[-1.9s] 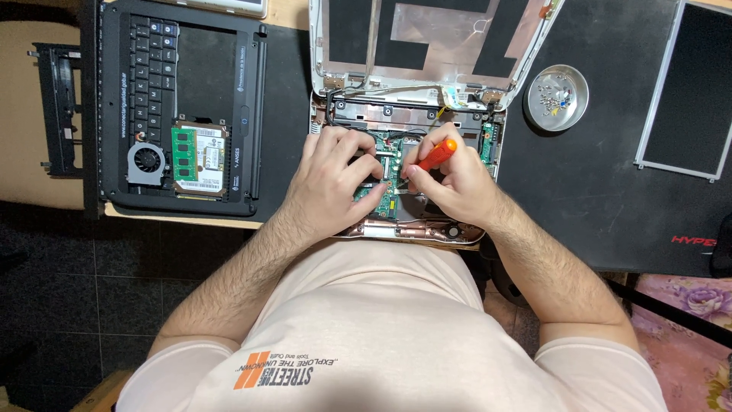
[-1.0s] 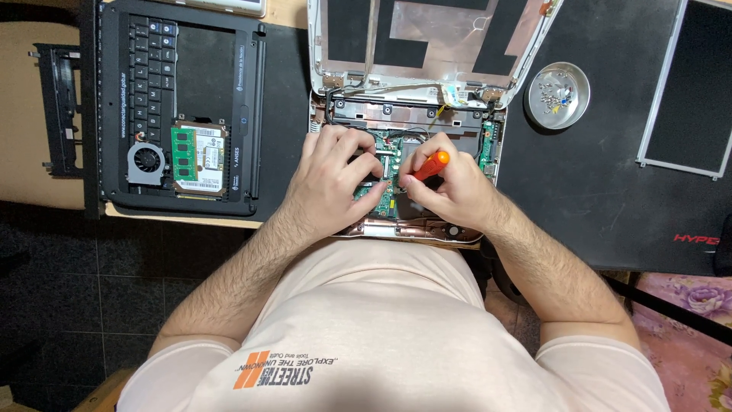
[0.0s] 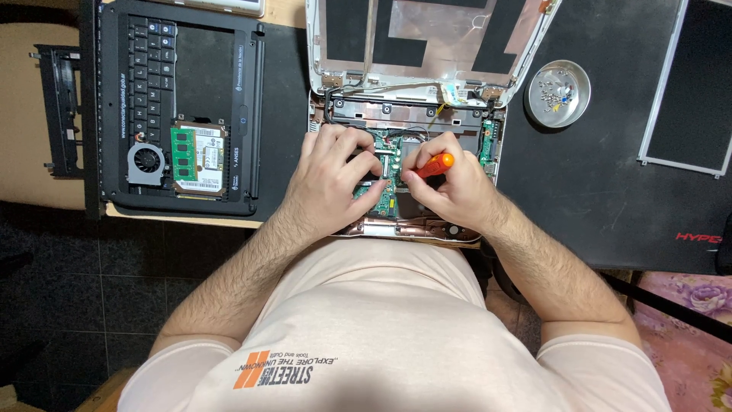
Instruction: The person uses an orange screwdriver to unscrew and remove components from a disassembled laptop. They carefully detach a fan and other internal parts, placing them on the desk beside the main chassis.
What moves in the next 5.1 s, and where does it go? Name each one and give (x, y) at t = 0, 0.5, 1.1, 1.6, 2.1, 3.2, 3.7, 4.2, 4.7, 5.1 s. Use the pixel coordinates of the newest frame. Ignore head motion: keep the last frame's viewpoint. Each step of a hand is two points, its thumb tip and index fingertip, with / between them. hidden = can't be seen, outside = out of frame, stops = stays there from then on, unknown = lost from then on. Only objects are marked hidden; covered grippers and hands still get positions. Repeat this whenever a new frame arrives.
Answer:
orange screwdriver: (432, 167) (428, 174) (429, 192) (415, 195) (426, 192) (494, 154) (491, 156) (486, 166) (477, 178) (471, 175)
left hand: (383, 179)/(373, 173) (383, 178)/(372, 174) (381, 178)/(372, 174) (382, 178)/(373, 174) (382, 179)/(371, 174) (443, 194)/(435, 186) (445, 189)/(432, 187) (446, 188)/(433, 187) (448, 181)/(432, 183) (448, 179)/(429, 181)
right hand: (406, 172)/(420, 164) (403, 182)/(416, 172) (412, 196)/(426, 191) (405, 192)/(417, 187) (405, 187)/(425, 187) (467, 136)/(489, 160) (465, 137)/(489, 160) (455, 155)/(479, 167) (445, 177)/(449, 180) (446, 177)/(444, 172)

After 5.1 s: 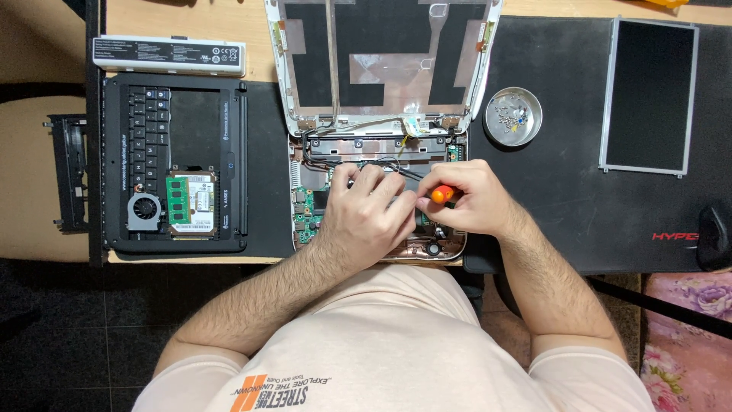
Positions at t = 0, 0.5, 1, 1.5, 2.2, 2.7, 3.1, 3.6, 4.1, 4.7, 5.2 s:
orange screwdriver: (440, 196) (444, 198) (439, 192) (442, 186) (543, 122) (555, 105) (553, 125) (444, 180) (396, 205) (404, 226) (391, 238)
white flat ribbon cable: hidden hidden hidden hidden (520, 121) (523, 101) (519, 103) (526, 99) stops
left hand: (417, 201)/(401, 205) (411, 209)/(409, 187) (405, 194)/(401, 194) (403, 192)/(401, 191) (367, 196)/(355, 178) (317, 191)/(309, 197) (307, 189)/(307, 198) (277, 197)/(290, 214) (338, 240)/(332, 235) (353, 240)/(348, 236) (354, 238)/(347, 238)
right hand: (419, 200)/(416, 196) (424, 204)/(425, 204) (414, 203)/(412, 186) (421, 188)/(418, 179) (534, 125)/(527, 112) (550, 110)/(548, 95) (536, 109)/(534, 109) (426, 182)/(420, 190) (370, 225)/(376, 214) (388, 229)/(379, 223) (378, 237)/(379, 237)

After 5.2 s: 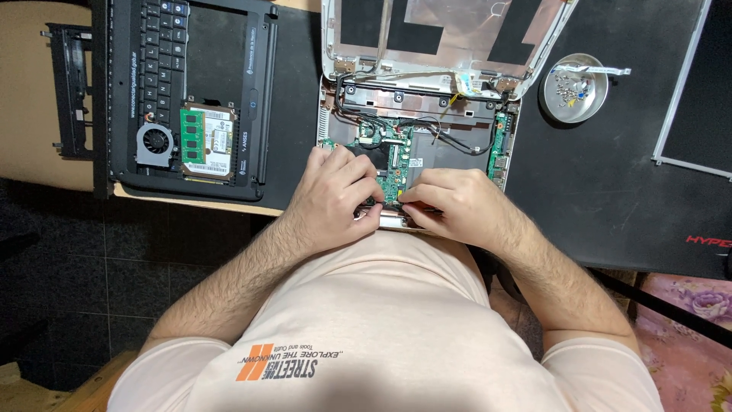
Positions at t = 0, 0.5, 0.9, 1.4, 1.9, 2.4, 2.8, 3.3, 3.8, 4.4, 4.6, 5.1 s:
orange screwdriver: (421, 206) (419, 207) (423, 204) (513, 194) hidden hidden hidden (534, 202) (517, 218) (485, 157) (442, 156) (420, 161)
short black connector cable: (446, 200) (446, 200) (446, 200) (446, 200) hidden hidden hidden hidden hidden (421, 167) (357, 179) (250, 136)
left hand: (381, 201)/(373, 200) (383, 200)/(374, 199) (385, 201)/(376, 198) (419, 199)/(409, 190) (468, 199)/(466, 187) (474, 199)/(472, 190) (479, 192)/(476, 186) (489, 190)/(481, 191) (492, 206)/(498, 174) (355, 204)/(363, 171) (313, 202)/(313, 179) (241, 184)/(238, 182)
right hand: (407, 203)/(408, 203) (407, 203)/(407, 202) (405, 203)/(401, 199) (484, 183)/(483, 173) (511, 195)/(512, 196) (506, 194)/(510, 196) (504, 193)/(506, 195) (506, 199)/(506, 193) (479, 204)/(487, 213) (450, 148)/(457, 158) (409, 153)/(417, 159) (387, 160)/(383, 155)

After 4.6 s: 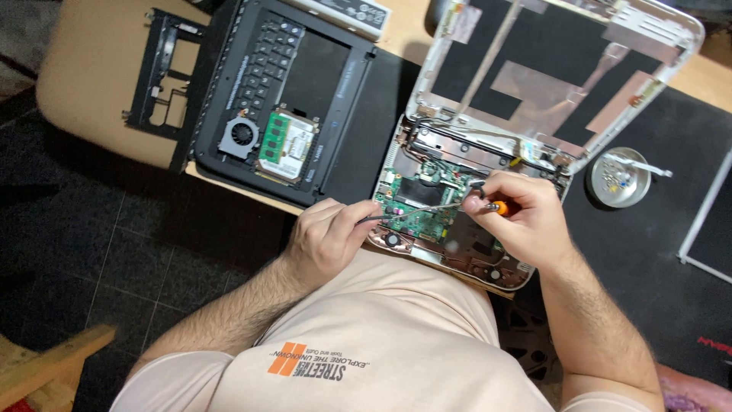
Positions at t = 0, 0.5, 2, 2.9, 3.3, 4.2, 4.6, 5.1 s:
orange screwdriver: (498, 207) (478, 207) (506, 198) (573, 266) (557, 267) hidden hidden hidden
short black connector cable: (414, 209) (327, 149) (305, 161) stops
left hand: (376, 221)/(381, 200) (313, 190)/(309, 187) (415, 216)/(411, 207) (490, 249)/(486, 241) (504, 242)/(499, 237) (505, 240)/(498, 236) (507, 241)/(504, 237) (514, 242)/(509, 237)
right hand: (467, 198)/(473, 205) (447, 200)/(444, 194) (482, 194)/(478, 183) (546, 250)/(571, 256) (542, 253)/(544, 255) (533, 249)/(538, 252) (529, 249)/(532, 251) (529, 250)/(530, 251)

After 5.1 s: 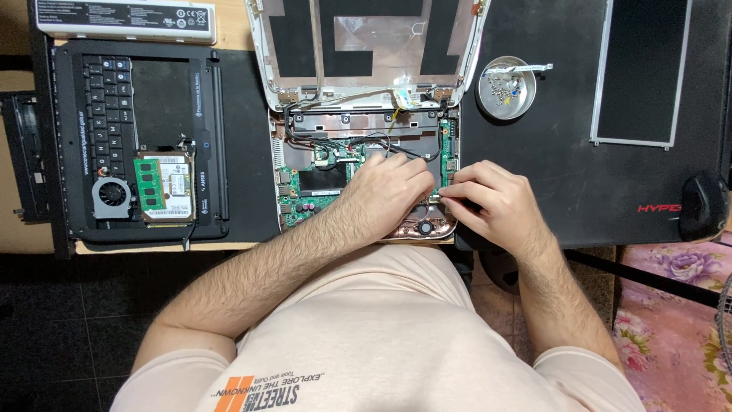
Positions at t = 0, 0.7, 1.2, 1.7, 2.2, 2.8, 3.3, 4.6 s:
left hand: (429, 192)/(423, 189) (415, 202)/(413, 199) (417, 202)/(412, 200) (418, 202)/(413, 201) (416, 203)/(410, 201) (417, 203)/(411, 201) stops

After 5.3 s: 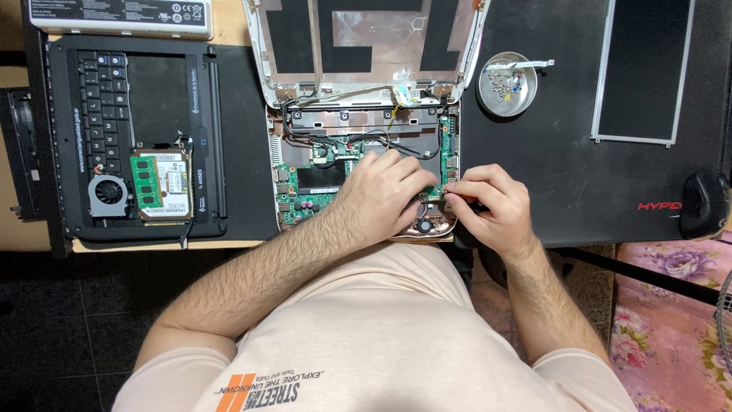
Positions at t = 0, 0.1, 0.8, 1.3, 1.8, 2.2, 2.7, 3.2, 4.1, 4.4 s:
left hand: (417, 201)/(427, 185) (419, 199)/(424, 193) (434, 201)/(420, 206) (418, 210)/(421, 199) (410, 200)/(407, 198) (411, 201)/(413, 197) (411, 201)/(411, 196) (417, 204)/(412, 202) stops
right hand: (449, 188)/(449, 186) (452, 188)/(452, 185) (457, 182)/(458, 178) (456, 182)/(458, 179) (449, 193)/(452, 194) (442, 196)/(447, 200) (442, 194)/(448, 199) (437, 200)/(442, 203) stops

